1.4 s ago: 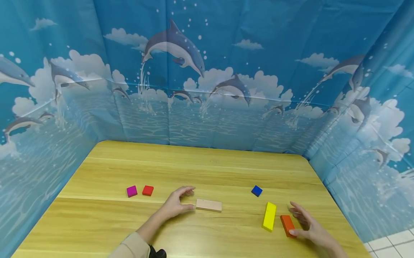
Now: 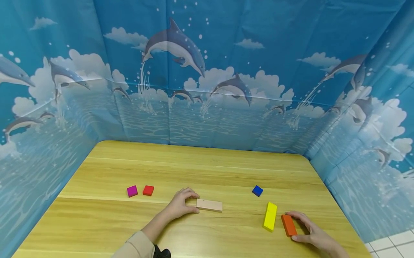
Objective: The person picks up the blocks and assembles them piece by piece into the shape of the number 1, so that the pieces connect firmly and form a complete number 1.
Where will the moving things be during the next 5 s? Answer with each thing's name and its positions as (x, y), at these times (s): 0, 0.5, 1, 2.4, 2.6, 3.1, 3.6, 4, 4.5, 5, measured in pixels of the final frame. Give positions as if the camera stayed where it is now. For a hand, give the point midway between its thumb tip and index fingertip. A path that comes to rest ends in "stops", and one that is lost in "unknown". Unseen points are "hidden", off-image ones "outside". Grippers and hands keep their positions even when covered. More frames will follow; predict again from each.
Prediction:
natural wood rectangular block: (210, 206) (210, 205) (209, 206) (204, 226) (204, 226) (205, 228) stops
orange rectangular block: (289, 226) (289, 226) (288, 225) (288, 225) (288, 225) (288, 225) (288, 225) (288, 224) (280, 212) (259, 198)
left hand: (207, 204) (207, 205) (207, 205) (201, 226) (201, 227) (202, 230) stops
right hand: (296, 223) (296, 223) (295, 223) (295, 222) (295, 222) (296, 222) (297, 223) (296, 221) (289, 211) (267, 199)

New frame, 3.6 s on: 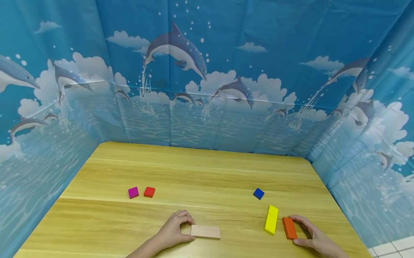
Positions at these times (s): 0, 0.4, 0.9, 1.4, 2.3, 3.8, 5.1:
orange rectangular block: (290, 229) (290, 227) (282, 215) (260, 201) (224, 199) (209, 211) (207, 216)
right hand: (298, 226) (298, 225) (290, 214) (268, 201) (232, 199) (216, 211) (215, 212)

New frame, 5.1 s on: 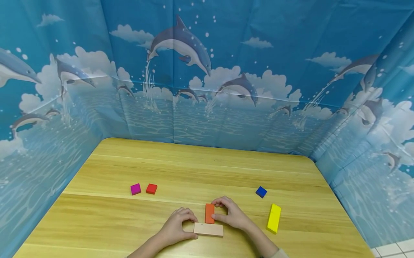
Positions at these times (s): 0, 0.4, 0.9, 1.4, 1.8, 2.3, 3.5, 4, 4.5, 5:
right hand: (218, 210) (217, 211) (217, 211) (226, 202) (242, 199) (262, 203) (284, 216) stops

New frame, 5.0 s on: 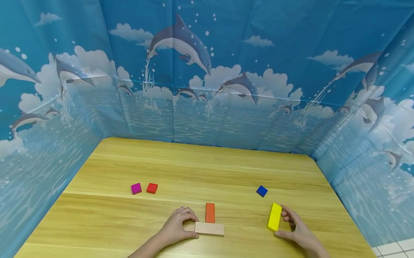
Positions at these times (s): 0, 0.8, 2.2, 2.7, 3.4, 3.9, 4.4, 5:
yellow rectangular block: (275, 216) (274, 217) (247, 190) (234, 188) (220, 186) (212, 186) (212, 188) (211, 189)
right hand: (284, 217) (283, 217) (256, 191) (243, 188) (229, 185) (221, 186) stops

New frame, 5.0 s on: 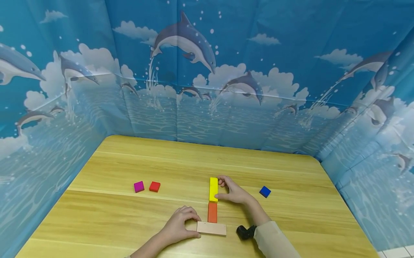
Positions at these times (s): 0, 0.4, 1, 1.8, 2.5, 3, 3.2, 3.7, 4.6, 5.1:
right hand: (222, 186) (222, 187) (222, 188) (234, 177) (260, 180) (272, 185) (275, 188) (274, 191) (274, 193) (271, 186)

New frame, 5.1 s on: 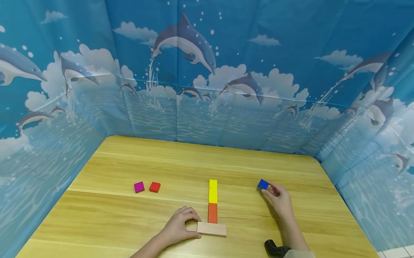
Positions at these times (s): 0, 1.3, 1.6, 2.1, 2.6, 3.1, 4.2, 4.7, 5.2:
small blue square block: (263, 185) (233, 173) (226, 173) (218, 173) stops
left hand: (208, 229) (208, 230) (209, 229) (208, 229) (208, 229) (209, 229) (209, 229) (201, 213) (162, 188)
right hand: (271, 186) (241, 174) (233, 173) (225, 173) (222, 174) stops

